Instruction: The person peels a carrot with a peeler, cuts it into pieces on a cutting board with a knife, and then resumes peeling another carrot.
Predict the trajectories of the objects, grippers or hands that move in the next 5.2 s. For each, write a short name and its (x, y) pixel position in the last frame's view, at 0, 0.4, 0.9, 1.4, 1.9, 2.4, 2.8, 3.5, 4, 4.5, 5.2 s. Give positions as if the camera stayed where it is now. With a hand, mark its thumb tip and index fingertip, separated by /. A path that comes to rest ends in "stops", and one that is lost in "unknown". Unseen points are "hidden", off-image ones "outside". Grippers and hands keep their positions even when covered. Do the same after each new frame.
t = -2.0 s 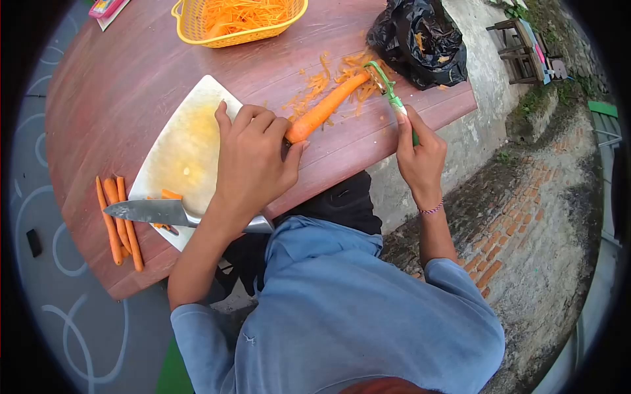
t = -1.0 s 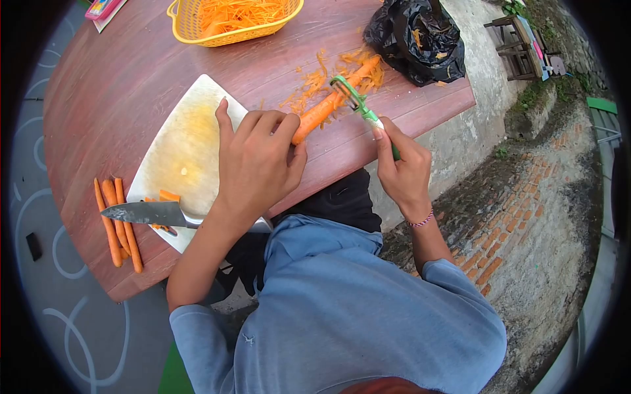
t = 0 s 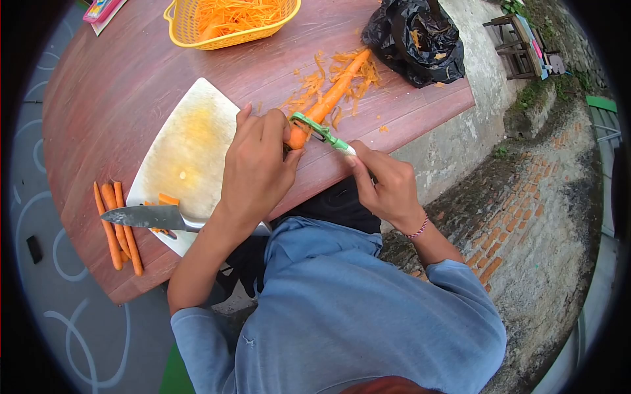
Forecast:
large orange carrot: (328, 101) (329, 104) (330, 104) (328, 105) (325, 102) (323, 101) (322, 102) (328, 104) (324, 105) (322, 103) (313, 96)
green and white peeler: (340, 145) (366, 117) (344, 141) (383, 102) (380, 98) (371, 105) (396, 82) (402, 78) (382, 92) (395, 83) (350, 110)
left hand: (300, 149)/(283, 133) (298, 151)/(286, 144) (298, 150)/(283, 147) (295, 148)/(282, 146) (288, 145)/(279, 141) (288, 139)/(273, 140) (288, 141)/(273, 142) (293, 152)/(284, 151) (288, 149)/(279, 145) (288, 144)/(283, 127) (290, 139)/(275, 117)
right hand: (352, 157)/(351, 146) (374, 132)/(376, 122) (357, 155)/(356, 141) (388, 119)/(389, 109) (387, 111)/(388, 101) (386, 113)/(385, 104) (400, 94)/(402, 85) (406, 92)/(407, 83) (389, 105)/(391, 96) (402, 95)/(403, 86) (359, 127)/(362, 113)

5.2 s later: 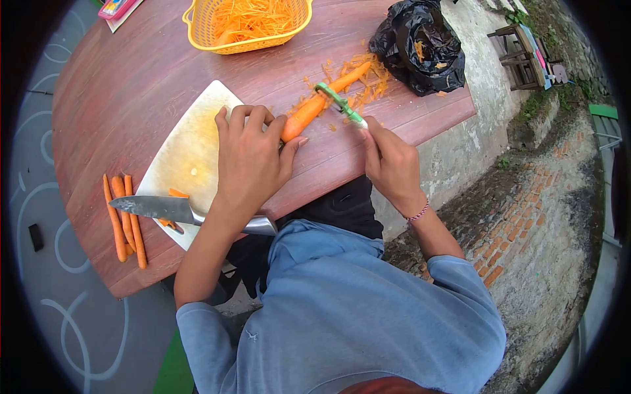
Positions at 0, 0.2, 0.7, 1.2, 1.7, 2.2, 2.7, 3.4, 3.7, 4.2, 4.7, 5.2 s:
large orange carrot: (319, 102) (321, 100) (306, 77) (344, 61) outside outside outside (293, 13) (274, 16) (284, 18) (312, 61) (330, 79)
green and white peeler: (354, 116) (401, 87) (398, 81) (359, 26) (373, 54) (380, 37) (389, 48) (373, 32) (359, 35) (375, 39) (378, 43) (376, 56)
left hand: (298, 142)/(284, 120) (296, 140)/(284, 120) (295, 99)/(270, 77) (325, 20)/(311, 6) unknown
right hand: (362, 133)/(365, 119) (407, 100)/(409, 93) (400, 100)/(396, 94) (340, 52)/(324, 58) (357, 78)/(354, 81) (354, 65)/(343, 62) (364, 72)/(356, 66) (348, 55)/(346, 48) (355, 60)/(362, 55) (376, 63)/(377, 64) (368, 68)/(361, 73) (330, 83)/(329, 69)

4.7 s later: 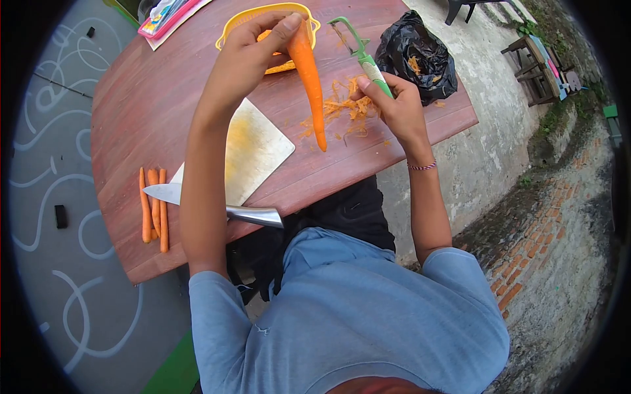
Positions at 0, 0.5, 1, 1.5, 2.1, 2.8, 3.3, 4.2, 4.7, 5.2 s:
large orange carrot: (308, 77) (327, 91) (287, 123) (286, 131) (290, 130) (291, 130) stops
green and white peeler: (365, 60) (362, 71) (361, 106) (336, 122) (349, 116) (335, 130) (356, 117) (335, 132) (359, 118) (354, 124)
left hand: (295, 15)/(306, 18) (337, 80)/(333, 87) (297, 119)/(286, 122) (300, 129)/(283, 135) (300, 133)/(286, 131) (300, 134)/(286, 132) (298, 137)/(284, 134) (299, 137)/(286, 129) stops
right hand: (357, 81)/(355, 87) (326, 94)/(328, 85) (368, 118)/(365, 119) (345, 134)/(347, 130) (359, 128)/(361, 120) (345, 144)/(346, 131) (358, 131)/(360, 122) (345, 146)/(346, 136) (362, 134)/(365, 125) (362, 136)/(362, 129)

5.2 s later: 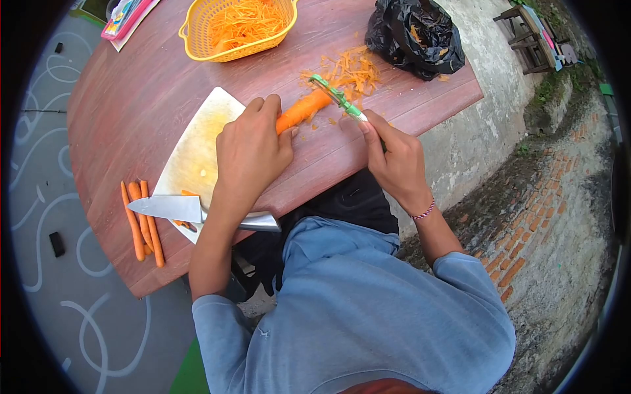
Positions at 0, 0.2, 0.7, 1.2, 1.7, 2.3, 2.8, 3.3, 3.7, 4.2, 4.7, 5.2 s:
green and white peeler: (352, 109) (360, 105) (353, 109) (349, 109) (355, 105) (366, 99) (341, 117) (357, 103) (356, 102) (354, 103) (341, 117) (362, 101)
left hand: (289, 132)/(273, 119) (286, 133)/(272, 120) (285, 131)/(273, 116) (295, 125)/(272, 116) (296, 124)/(283, 110) (293, 123)/(275, 123) (288, 128)/(281, 106) (288, 128)/(280, 107) (288, 127)/(281, 106) (292, 131)/(287, 107) (291, 129)/(290, 107) (289, 131)/(293, 104)
right hand: (363, 123)/(361, 114) (367, 121)/(368, 110) (363, 125)/(364, 115) (358, 127)/(357, 116) (364, 121)/(365, 113) (373, 116)/(375, 108) (353, 132)/(352, 119) (363, 121)/(365, 112) (366, 114)/(367, 106) (357, 126)/(356, 115) (357, 126)/(355, 116) (370, 116)/(371, 108)

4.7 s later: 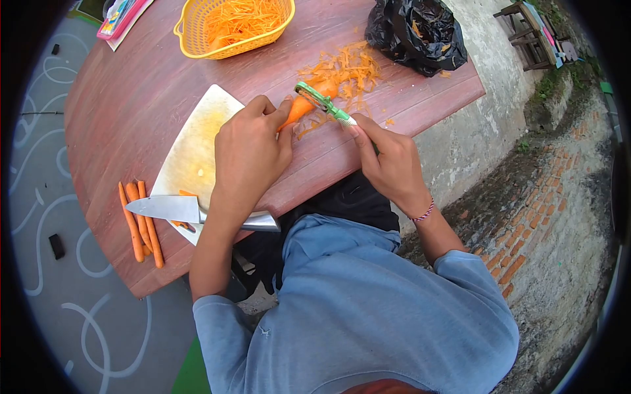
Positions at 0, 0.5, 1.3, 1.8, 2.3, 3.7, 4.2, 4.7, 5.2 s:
large orange carrot: (289, 115) (287, 117) (280, 115) (275, 120) (282, 118) (270, 102) (271, 106) (245, 92) (276, 22)
green and white peeler: (341, 114) (362, 98) (348, 110) (340, 106) (375, 86) (345, 34) (315, 43) (361, 35) (364, 54)
left hand: (289, 127)/(288, 104) (288, 129)/(292, 102) (286, 124)/(282, 102) (288, 124)/(274, 108) (289, 127)/(277, 116) (275, 107)/(260, 98) (282, 114)/(269, 101) (270, 90)/(243, 92) (326, 22)/(304, 12)
right hand: (357, 123)/(355, 114) (371, 113)/(371, 105) (360, 125)/(358, 113) (349, 123)/(349, 108) (380, 103)/(381, 97) (325, 71)/(331, 51) (312, 74)/(315, 66) (359, 53)/(354, 57) (369, 72)/(351, 78)

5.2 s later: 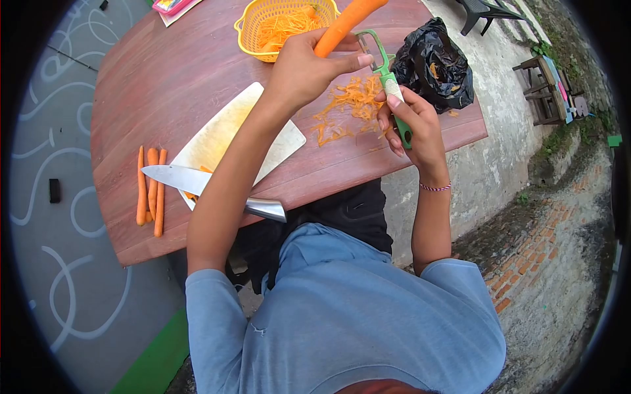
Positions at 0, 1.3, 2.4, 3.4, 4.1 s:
large orange carrot: (327, 42) (341, 59) (349, 65) (362, 86) (402, 94)
green and white peeler: (388, 82) (411, 70) (413, 84) (423, 93) (423, 93)
left hand: (365, 51)/(349, 40) (362, 76)/(352, 68) (371, 77)/(348, 74) (389, 100)/(389, 73) (360, 68)/(346, 90)
right hand: (389, 96)/(375, 99) (415, 76)/(391, 68) (412, 97)/(413, 89) (410, 81)/(399, 67) (452, 105)/(449, 78)

